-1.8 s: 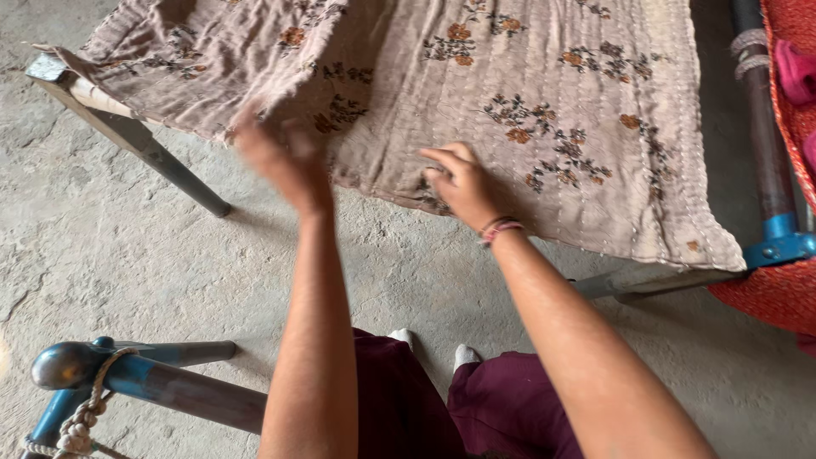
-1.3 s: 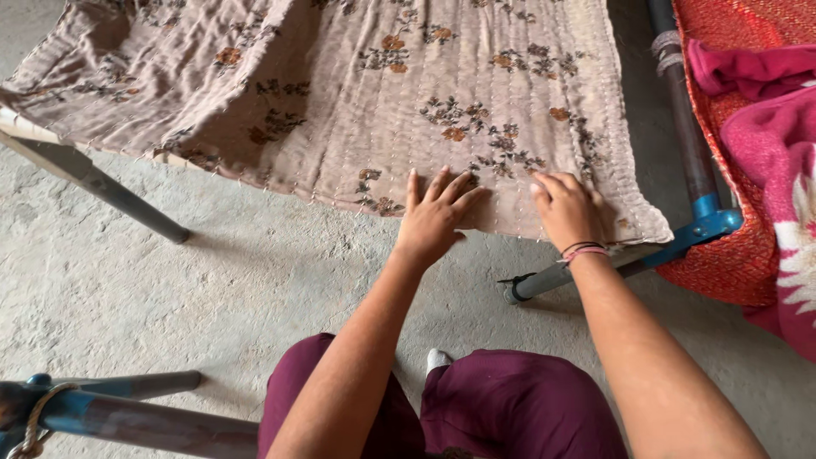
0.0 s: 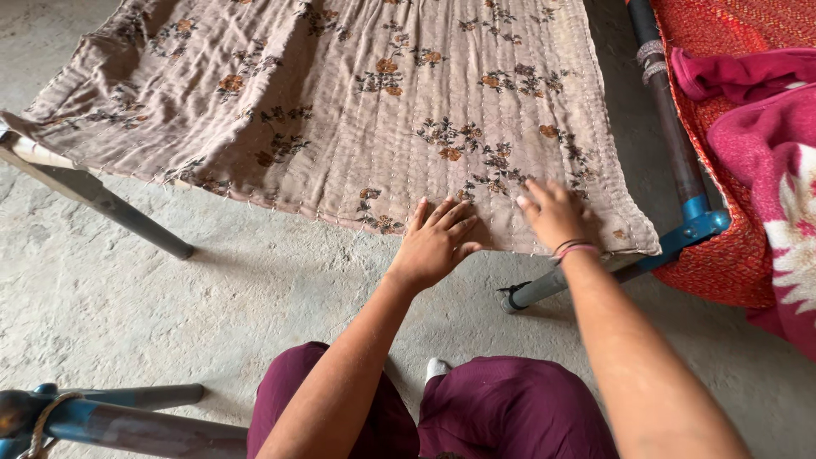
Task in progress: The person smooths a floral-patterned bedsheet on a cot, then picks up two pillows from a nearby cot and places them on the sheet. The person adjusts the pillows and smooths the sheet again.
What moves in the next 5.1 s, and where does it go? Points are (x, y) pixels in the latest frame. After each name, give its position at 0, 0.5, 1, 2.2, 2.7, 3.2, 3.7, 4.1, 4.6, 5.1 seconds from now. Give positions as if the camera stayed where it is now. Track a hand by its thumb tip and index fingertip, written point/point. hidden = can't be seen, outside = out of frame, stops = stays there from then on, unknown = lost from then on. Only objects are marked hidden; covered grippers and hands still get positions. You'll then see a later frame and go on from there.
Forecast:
pale pink floral bedsheet: (363, 96) (383, 94) (380, 96) (389, 102) (403, 77) (360, 44) (346, 26) (360, 19) (380, 19) (381, 26)
left hand: (476, 245)/(473, 215) (424, 190)/(411, 164) (415, 124)/(406, 103) (413, 115)/(410, 97) (387, 143)/(390, 127) (148, 144)/(143, 133) (76, 141)/(89, 142) (68, 157)/(83, 153) (329, 215)/(353, 164) (371, 189)/(371, 187)
right hand: (528, 197)/(535, 178) (501, 190)/(510, 174) (421, 119)/(429, 102) (430, 120)/(435, 103) (408, 146)/(419, 129) (193, 154)/(211, 133) (187, 148)/(183, 145) (220, 185)/(211, 168) (399, 206)/(389, 171) (403, 189)/(396, 186)

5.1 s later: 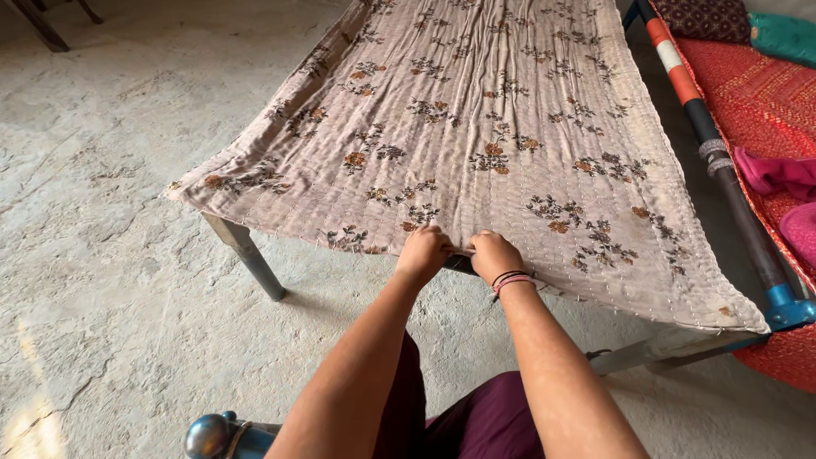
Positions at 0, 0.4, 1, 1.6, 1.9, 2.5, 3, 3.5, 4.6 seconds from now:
pale pink floral bedsheet: (472, 115) (476, 109) (477, 107) (478, 107) (479, 105) (477, 113) (469, 126) (488, 131) (495, 134)
left hand: (450, 252)/(449, 249) (453, 269)/(451, 263) (502, 272)/(510, 260) (544, 274)/(556, 256) (564, 284)/(567, 260) (440, 214)/(432, 199) (400, 222)/(397, 207) (413, 230)/(403, 213) (630, 311)/(665, 298)
right hand: (480, 254)/(472, 250) (482, 265)/(478, 264) (586, 297)/(565, 266) (746, 293)/(732, 287) (742, 303)/(748, 305) (480, 221)/(480, 208) (465, 231)/(474, 216) (496, 236)/(506, 220) (773, 307)/outside

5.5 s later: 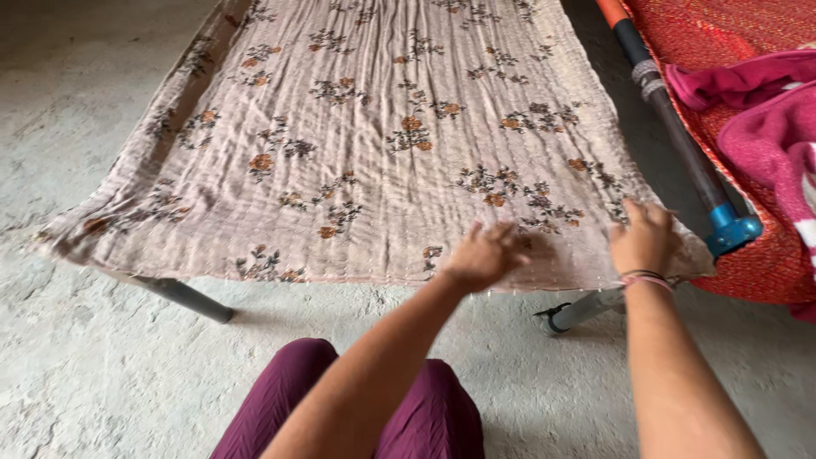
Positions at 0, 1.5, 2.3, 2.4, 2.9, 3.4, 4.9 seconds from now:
pale pink floral bedsheet: (376, 115) (344, 107) (335, 73) (338, 66) (342, 59) (351, 55) (346, 52)
left hand: (532, 261)/(526, 227) (306, 118)/(296, 105) (303, 88)/(294, 79) (308, 86)/(299, 76) (299, 80)/(310, 71) (286, 76)/(308, 64) (298, 53)/(313, 48)
right hand: (613, 225)/(625, 202) (327, 123)/(333, 110) (324, 93)/(330, 83) (328, 91)/(334, 81) (347, 90)/(360, 76) (340, 84)/(353, 73) (323, 76)/(359, 61)

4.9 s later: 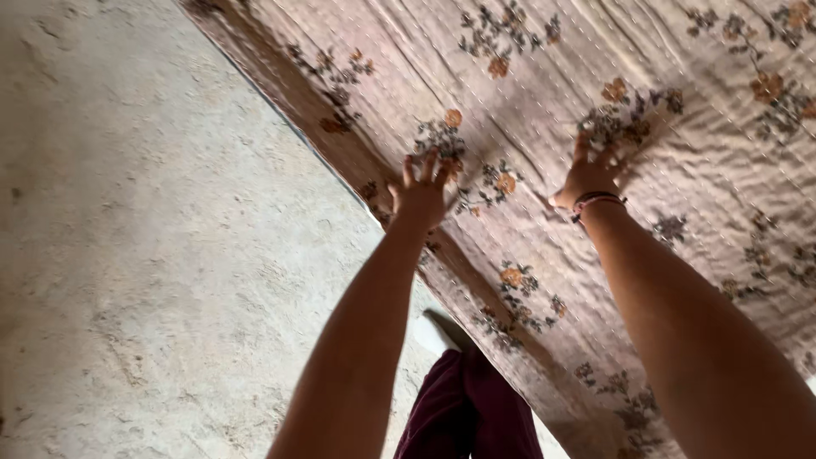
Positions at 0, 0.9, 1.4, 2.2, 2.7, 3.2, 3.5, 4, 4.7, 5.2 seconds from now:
pale pink floral bedsheet: (574, 140) (486, 107) (466, 113) (404, 76) outside (511, 44) (598, 78) (563, 120) (497, 149) (558, 157)
left hand: (456, 197)/(448, 159) (401, 195)/(427, 176) (393, 150)/(411, 128) (320, 108)/(330, 64) (289, 79)/(303, 60) (242, 55)/(236, 22) (279, 13)/outside (314, 43)/(308, 50) (187, 130)/(181, 134) (399, 99)/(415, 58)
right hand: (550, 203)/(589, 128) (449, 223)/(463, 191) (467, 187)/(475, 190) (372, 120)/(372, 59) (351, 55)/(365, 41) (445, 104)/(462, 67) (513, 71)/(557, 51) (405, 42)/outside (394, 51)/outside (449, 121)/(469, 96)

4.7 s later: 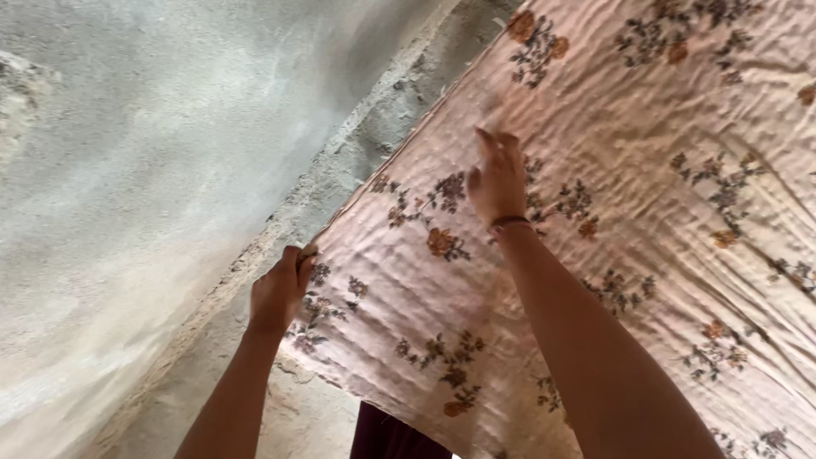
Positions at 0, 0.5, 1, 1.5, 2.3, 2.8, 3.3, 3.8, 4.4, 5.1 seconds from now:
pale pink floral bedsheet: (599, 249) (653, 246) (601, 213) (625, 175) (744, 179) (737, 179) (713, 199) (680, 177) (585, 176) (547, 170)
left hand: (312, 259)/(303, 261) (492, 209)/(503, 175) (581, 246)/(602, 212) (585, 150)/(601, 154) (590, 90)/(561, 85) (621, 130)/(592, 126) (577, 115)/(549, 111) (542, 44)/(523, 55) (527, 121)/(533, 93) (520, 156)/(525, 128)
right hand: (484, 172)/(482, 129) (533, 218)/(547, 194) (714, 248)/(751, 256) (705, 180)/(747, 173) (681, 17)/(718, 20) (685, 53)/(711, 44) (653, 31)/(684, 6) (705, 156)/(745, 154) (613, 129)/(629, 109) (614, 223)/(636, 209)

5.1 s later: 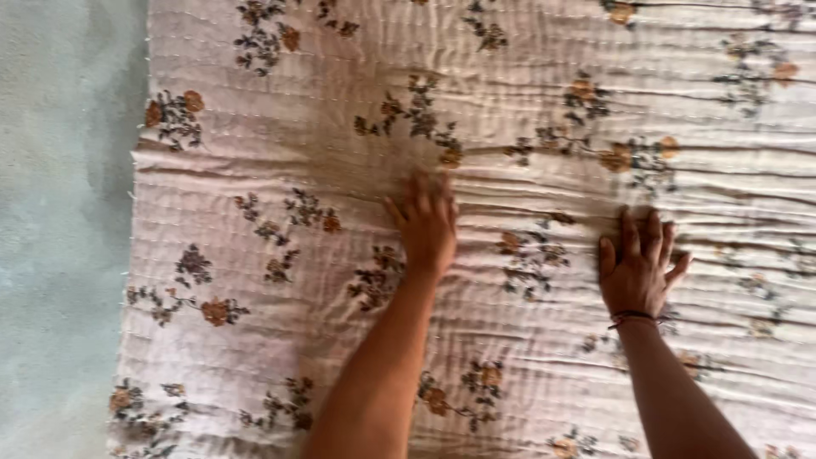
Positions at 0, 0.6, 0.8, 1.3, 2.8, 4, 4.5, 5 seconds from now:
pale pink floral bedsheet: (491, 210) (495, 211) (509, 201) (515, 187) (537, 292) stops
left hand: (453, 204)/(442, 172) (480, 270)/(479, 237) (475, 312)/(485, 280) (456, 420)/(478, 374) (455, 408)/(468, 384) outside outside unknown
right hand: (600, 237)/(619, 207) (551, 259)/(566, 232) (502, 294)/(500, 265) (506, 392)/(495, 366) outside/(580, 415) outside unknown

